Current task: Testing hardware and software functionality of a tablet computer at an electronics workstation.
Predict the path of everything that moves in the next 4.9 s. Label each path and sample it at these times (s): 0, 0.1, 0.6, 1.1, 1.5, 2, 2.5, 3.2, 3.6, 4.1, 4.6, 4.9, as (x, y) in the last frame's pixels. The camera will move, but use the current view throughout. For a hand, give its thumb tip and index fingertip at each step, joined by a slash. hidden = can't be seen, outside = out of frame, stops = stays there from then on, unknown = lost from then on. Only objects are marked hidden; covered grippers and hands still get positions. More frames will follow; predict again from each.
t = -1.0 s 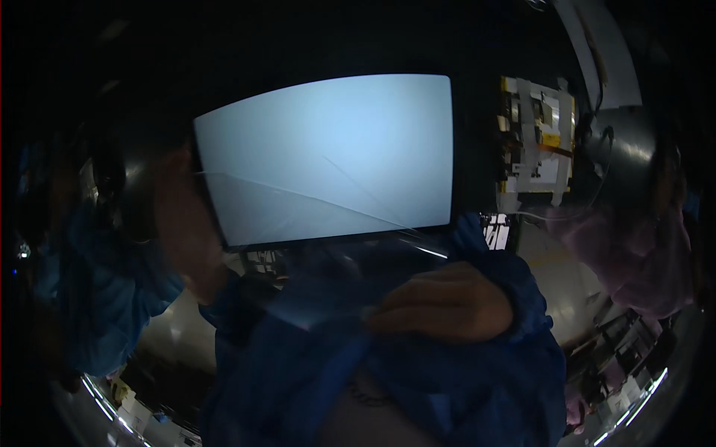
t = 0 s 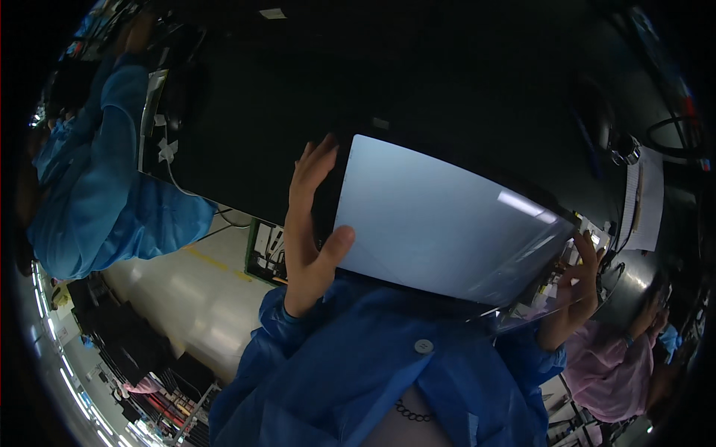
tablet display panel: (447, 227) (452, 230) (432, 212) (440, 213) stops
clear protective film: (535, 285) (528, 290) (489, 274) (474, 239) (446, 208) (440, 213) stops
left hand: (356, 230)/(334, 154) (355, 242)/(331, 157) (316, 190)/(324, 141) (391, 261)/(409, 236) (342, 209)/(321, 182) (306, 210)/(268, 145) (413, 224)/(416, 205) (441, 248)/(462, 217) (453, 262)/(456, 210) (319, 216)/(317, 177) (371, 232)/(374, 194) (459, 287)/(498, 288)
right hand: (573, 274)/(559, 281) (575, 285)/(562, 287) (542, 262)/(550, 259) (506, 219)/(513, 195) (538, 250)/(537, 233) (558, 258)/(530, 197) (541, 317)/(516, 293) (579, 332)/(581, 320) (614, 252)/(617, 261) (618, 264)/(623, 262) (633, 203)/(641, 203) (645, 202)/(649, 191)

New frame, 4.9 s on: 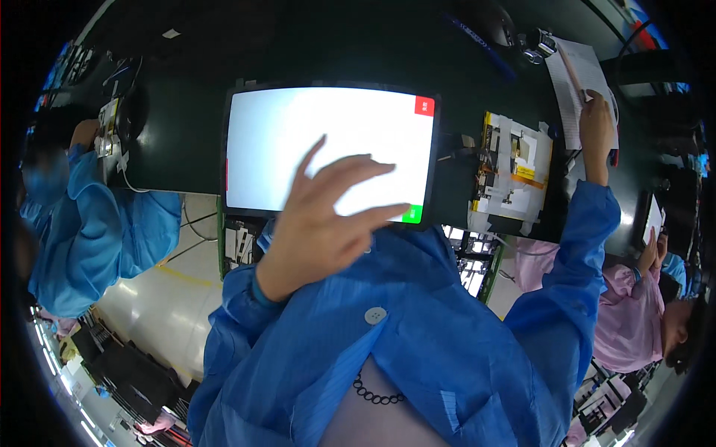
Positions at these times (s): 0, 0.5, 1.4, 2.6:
left hand: (352, 212)/(392, 201) (242, 191)/(205, 148) (239, 165)/(191, 130) (247, 149)/(229, 94)
right hand: (589, 102)/(591, 90) (516, 194)/(506, 181) (456, 183)/(468, 182) (448, 194)/(453, 191)

